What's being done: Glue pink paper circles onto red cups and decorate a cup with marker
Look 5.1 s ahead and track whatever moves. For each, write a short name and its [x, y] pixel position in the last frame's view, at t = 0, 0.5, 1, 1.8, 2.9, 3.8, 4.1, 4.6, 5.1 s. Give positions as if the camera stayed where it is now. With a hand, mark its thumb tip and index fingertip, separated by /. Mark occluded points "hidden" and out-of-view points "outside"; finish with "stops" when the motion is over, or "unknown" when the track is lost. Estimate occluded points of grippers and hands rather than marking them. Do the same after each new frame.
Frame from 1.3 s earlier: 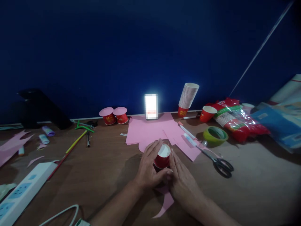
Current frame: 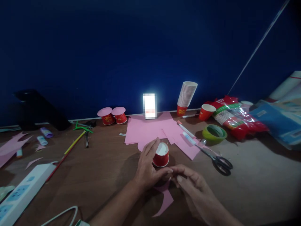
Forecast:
left hand: [172, 170]/[160, 140] [172, 170]/[160, 140] [172, 169]/[160, 140] [170, 165]/[162, 142] [170, 165]/[162, 141] [171, 166]/[161, 141] [171, 165]/[162, 141] [168, 164]/[161, 141] [131, 138]/[137, 137]
right hand: [176, 176]/[169, 170] [178, 176]/[173, 172] [177, 176]/[174, 173] [182, 170]/[170, 156] [180, 167]/[168, 154] [176, 167]/[168, 155] [176, 168]/[168, 155] [176, 172]/[170, 168] [186, 139]/[189, 152]

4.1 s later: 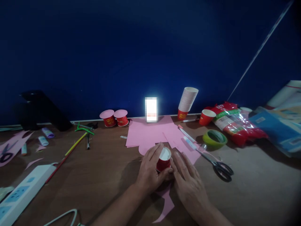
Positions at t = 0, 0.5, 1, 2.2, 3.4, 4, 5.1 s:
red paper cup: [164, 160] [164, 160] [163, 161] [163, 161] [163, 166] stops
pink paper circle: [144, 149] [144, 149] [144, 149] [147, 138] [164, 151] [165, 155] [169, 153]
left hand: [172, 170]/[164, 145] [170, 168]/[163, 145] [133, 141]/[139, 140] [147, 147]/[144, 137] [155, 150]/[156, 140] [164, 153]/[159, 142] [172, 170]/[158, 141]
right hand: [177, 173]/[170, 159] [178, 176]/[171, 172] [188, 143]/[191, 157] [157, 132]/[158, 130] [168, 143]/[167, 137] [169, 146]/[166, 140] [171, 144]/[169, 140]

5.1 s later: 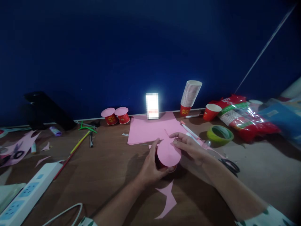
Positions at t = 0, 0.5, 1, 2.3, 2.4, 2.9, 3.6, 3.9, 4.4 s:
left hand: [173, 168]/[159, 139] [170, 167]/[160, 141] [170, 166]/[161, 141] [165, 167]/[152, 139] [166, 168]/[152, 139] [168, 167]/[152, 139] [170, 166]/[152, 140] stops
right hand: [172, 142]/[171, 137] [172, 143]/[170, 138] [171, 142]/[169, 139] [173, 143]/[171, 134] [172, 148]/[170, 134] [169, 156]/[171, 133] [167, 158]/[170, 133] [168, 158]/[170, 133] [172, 155]/[170, 133]

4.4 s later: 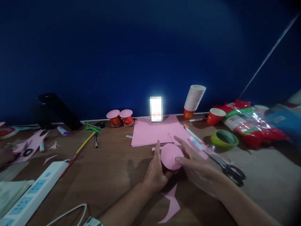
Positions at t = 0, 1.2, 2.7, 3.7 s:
red paper cup: [169, 168] [170, 169] [170, 168] [172, 149]
pink paper circle: [172, 156] [172, 157] [172, 156] [175, 139]
left hand: [175, 169]/[156, 142] [173, 169]/[155, 142] [174, 169]/[155, 142] [164, 157]/[159, 147]
right hand: [177, 158]/[174, 136] [178, 158]/[175, 136] [173, 164]/[175, 134] [172, 151]/[175, 138]

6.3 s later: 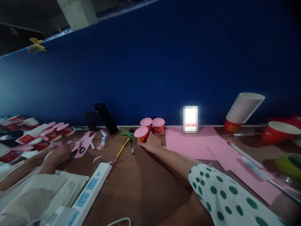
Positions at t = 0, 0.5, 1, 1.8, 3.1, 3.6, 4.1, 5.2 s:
small pink paper sheet: [223, 155] [223, 155] [223, 155] [223, 155] [226, 154] [213, 168] [207, 166] [207, 166]
large pink paper sheet: [254, 181] [254, 181] [254, 181] [254, 181] [254, 181] [254, 181] [254, 181] [256, 173]
right hand: [139, 143]/[149, 135] [139, 144]/[149, 136] [150, 154]/[151, 146] [239, 169]/[236, 174] [227, 167]/[223, 163] [226, 190]/[212, 182] [251, 155]/[250, 151] [238, 162]/[240, 150]

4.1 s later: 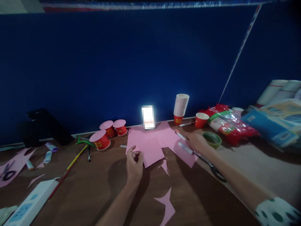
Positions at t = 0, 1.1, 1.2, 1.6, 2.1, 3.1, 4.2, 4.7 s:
small pink paper sheet: [152, 153] [152, 153] [152, 153] [152, 153] [152, 153] [143, 146] stops
large pink paper sheet: [186, 153] [185, 150] [182, 147] [172, 133] [167, 133] stops
thin pink paper strip: [154, 154] [154, 154] [154, 154] [154, 154] [154, 154] [154, 154] [190, 211] hidden
right hand: [186, 139]/[186, 136] [179, 146]/[181, 136] [178, 144]/[180, 134] [174, 129]/[176, 127] [172, 125]/[174, 123] [171, 148]/[170, 150] outside/[189, 221] unknown

